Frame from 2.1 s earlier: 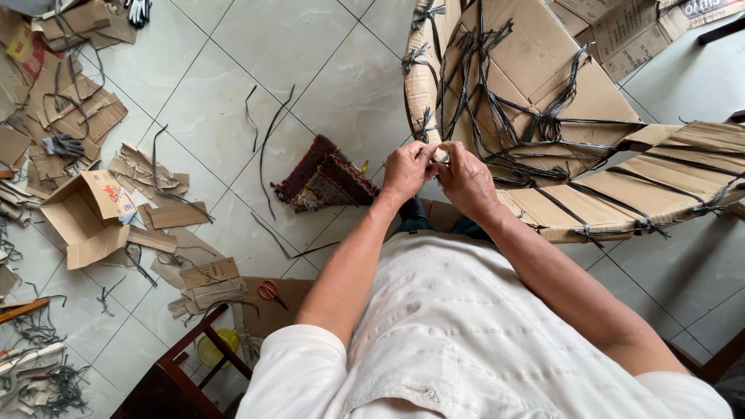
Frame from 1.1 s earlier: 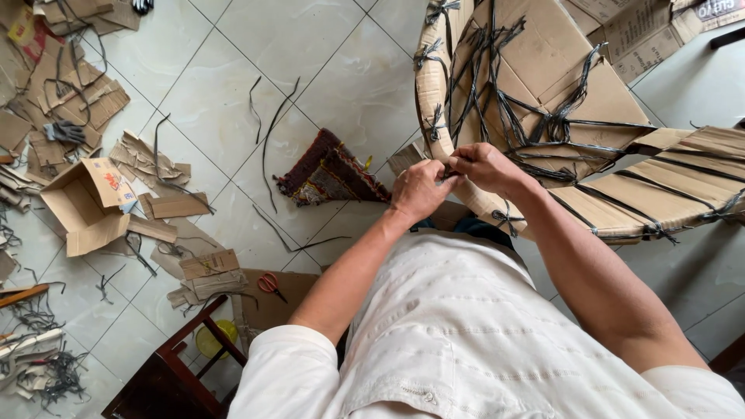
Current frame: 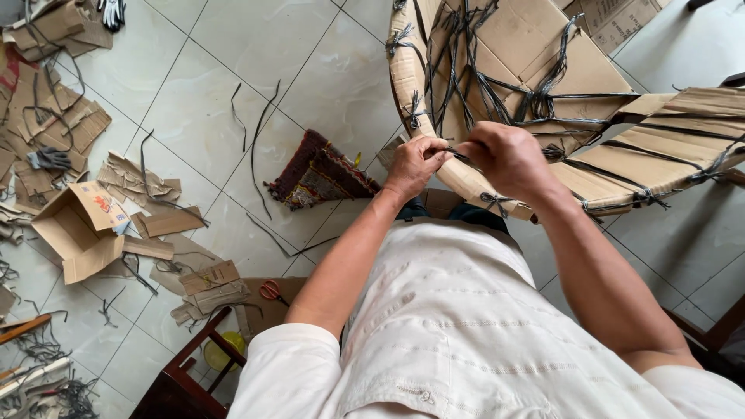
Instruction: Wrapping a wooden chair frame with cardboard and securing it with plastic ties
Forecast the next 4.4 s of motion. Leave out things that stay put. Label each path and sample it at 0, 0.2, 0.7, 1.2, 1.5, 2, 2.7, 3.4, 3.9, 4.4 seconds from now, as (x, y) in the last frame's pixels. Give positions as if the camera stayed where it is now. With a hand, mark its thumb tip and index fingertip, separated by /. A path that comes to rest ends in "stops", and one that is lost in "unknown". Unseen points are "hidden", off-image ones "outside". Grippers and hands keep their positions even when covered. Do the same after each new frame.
black plastic tie: (452, 151) (449, 149) (440, 150) (437, 146) (434, 144) (437, 151) (438, 150) (436, 149) (434, 142) (434, 142)
small yellow-green cutter: hidden hidden hidden hidden hidden hidden hidden hidden (369, 154) (410, 101)
left hand: (449, 153)/(447, 142) (444, 143)/(445, 146) (437, 136)/(437, 141) (427, 139)/(422, 123) (428, 145)/(426, 121) (426, 148)/(431, 131) (435, 150)/(428, 146) (420, 163)/(416, 164) (374, 160)/(364, 158) (417, 92)/(384, 87)
right hand: (464, 145)/(471, 150) (475, 96)/(461, 95) (447, 135)/(443, 140) (438, 139)/(439, 132) (437, 138)/(429, 133) (436, 146)/(437, 147) (433, 142)/(434, 146) (439, 134)/(449, 136) (552, 119)/(548, 120) (542, 154)/(537, 155)

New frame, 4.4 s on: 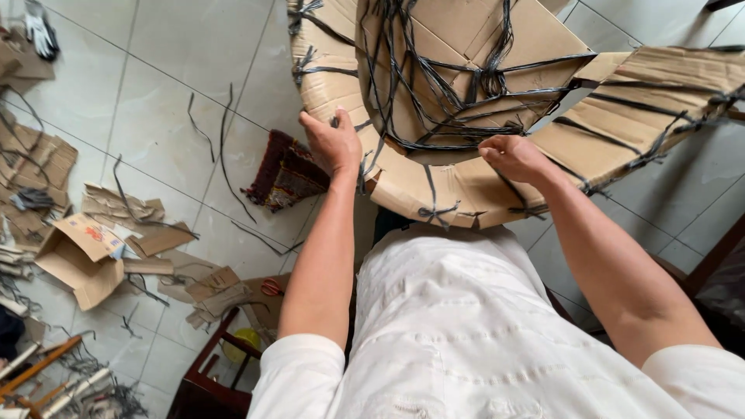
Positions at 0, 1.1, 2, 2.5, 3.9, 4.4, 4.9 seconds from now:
black plastic tie: hidden (436, 116) (532, 133) (485, 153) (435, 171) (440, 129) (443, 133)
small yellow-green cutter: (335, 121) (330, 122) (352, 132) hidden hidden hidden hidden
left hand: (340, 112)/(305, 111) (333, 108)/(302, 111) (361, 125)/(338, 114) (438, 98)/(456, 101) (399, 162)/(418, 163) (357, 205)/(373, 205) (398, 162)/(405, 165)
right hand: (482, 153)/(480, 151) (441, 121)/(434, 123) (559, 89)/(559, 71) (520, 169)/(511, 174) (458, 171)/(458, 179) (447, 133)/(446, 131) (435, 153)/(440, 154)

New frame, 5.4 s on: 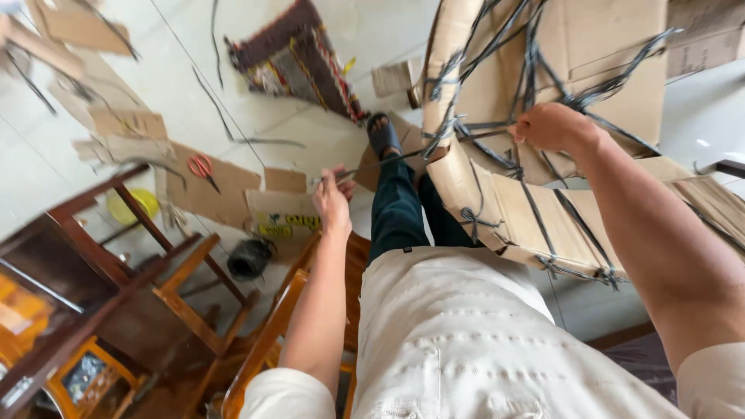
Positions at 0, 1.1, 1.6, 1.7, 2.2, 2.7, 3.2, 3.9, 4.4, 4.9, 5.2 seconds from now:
black plastic tie: (407, 155) (470, 189) (469, 180) (471, 179) (470, 185) (483, 181) (453, 173) (462, 168) (447, 183) (449, 182) (439, 174)
left hand: (326, 173)/(342, 169) (475, 190)/(475, 192) (472, 179)/(475, 184) (470, 181)/(476, 184) (456, 180)/(466, 171) (459, 172)/(453, 183) (449, 166)/(443, 182) (449, 157)/(443, 166) (439, 179)/(436, 178) (454, 192)/(440, 192) (438, 186)/(429, 195)
right hand: (514, 128)/(516, 137) (476, 200)/(484, 204) (485, 177)/(482, 177) (495, 170)/(491, 173) (504, 179)/(501, 182) (531, 175)/(524, 175) (452, 196)/(458, 159) (454, 201)/(457, 205) (456, 188)/(452, 192) (456, 185)/(448, 192) (447, 174)/(446, 172)

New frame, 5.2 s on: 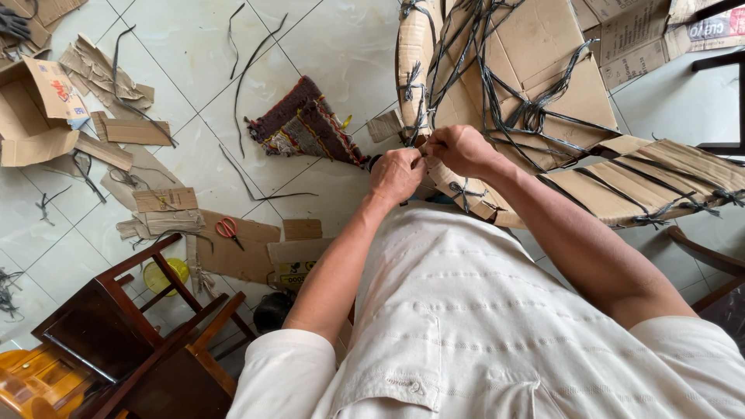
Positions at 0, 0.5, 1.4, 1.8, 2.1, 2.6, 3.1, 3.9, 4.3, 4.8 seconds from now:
black plastic tie: (424, 154) (440, 151) (435, 151) (429, 146) (420, 139) (433, 148) (431, 152) (430, 147) (432, 148) (428, 153)
left hand: (424, 162)/(419, 173) (420, 165)/(419, 171) (437, 160)/(439, 161) (439, 153)/(440, 155) (433, 143)/(434, 144) (434, 156)/(424, 128) (429, 160)/(424, 122) (424, 156)/(426, 153) (431, 155)/(425, 156) (416, 162)/(415, 162)
right hand: (430, 153)/(430, 153) (464, 146)/(470, 149) (439, 133)/(439, 139) (438, 146)/(439, 151) (441, 150)/(438, 152) (435, 149)/(436, 151) (437, 157)/(430, 145) (434, 150)/(435, 158) (432, 148)/(435, 154) (437, 141)/(439, 142)

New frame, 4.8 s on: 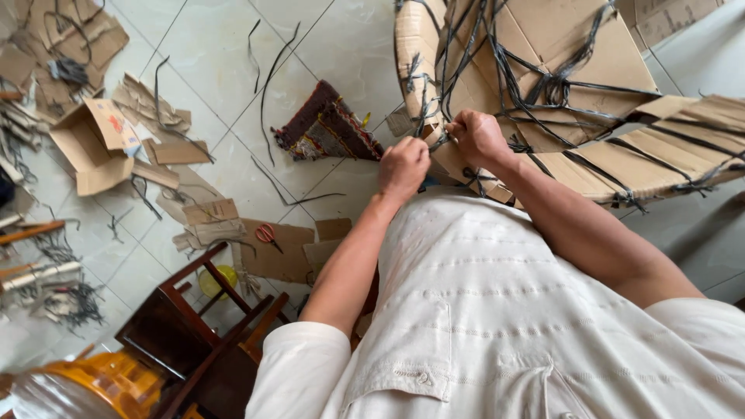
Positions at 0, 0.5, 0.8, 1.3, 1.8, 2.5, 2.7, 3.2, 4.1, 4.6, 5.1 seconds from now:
black plastic tie: hidden hidden hidden hidden hidden (523, 130) (522, 114) (528, 73) (504, 122) (520, 132) (469, 117)
left hand: (426, 151)/(425, 152) (380, 246)/(376, 248) (410, 211)/(406, 212) (415, 161)/(412, 163) (432, 59)/(392, 28) (412, 56)/(386, 17) (416, 53)/(390, 15) (418, 54)/(390, 20) (457, 145)/(441, 163) (422, 136)/(417, 158) (467, 82)/(488, 90)
right hand: (446, 128)/(449, 129) (550, 171)/(560, 152) (551, 154)/(555, 135) (552, 193)/(559, 181) (526, 182)/(526, 170) (518, 141)/(520, 135) (518, 127)/(528, 126) (534, 98)/(530, 94) (558, 103)/(571, 93) (630, 112)/(639, 106) (483, 165)/(468, 163)

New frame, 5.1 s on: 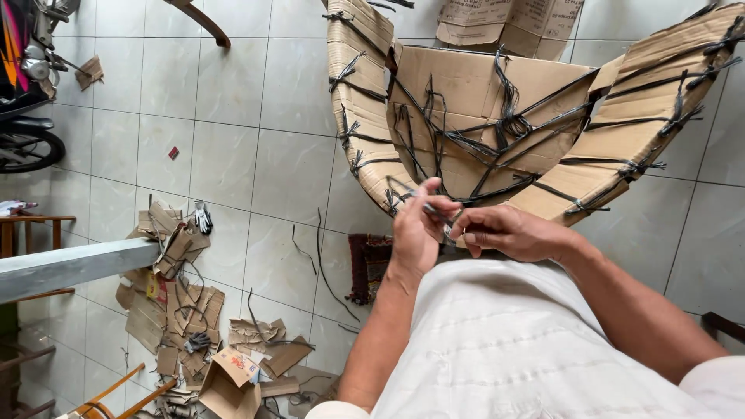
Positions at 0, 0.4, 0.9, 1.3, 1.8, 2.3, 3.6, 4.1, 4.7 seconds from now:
black plastic tie: (434, 211) (475, 201) (481, 199) (477, 243) (382, 262) (350, 261) (378, 33) (391, 73) (387, 69)
left hand: (419, 190)/(437, 184) (360, 192)/(380, 196) (383, 213)/(396, 213) (413, 231)/(419, 232) (285, 242)/(295, 264) (262, 246)/(267, 250) (291, 54)/(296, 64) (349, 82)/(355, 85) (329, 57)/(331, 60)
right hand: (466, 236)/(456, 241) (548, 199)/(545, 206) (567, 179)/(575, 191) (418, 246)/(418, 247) (309, 243)/(317, 249) (287, 238)/(293, 237) (395, 37)/(395, 44) (392, 73)/(390, 76) (393, 62)/(394, 74)

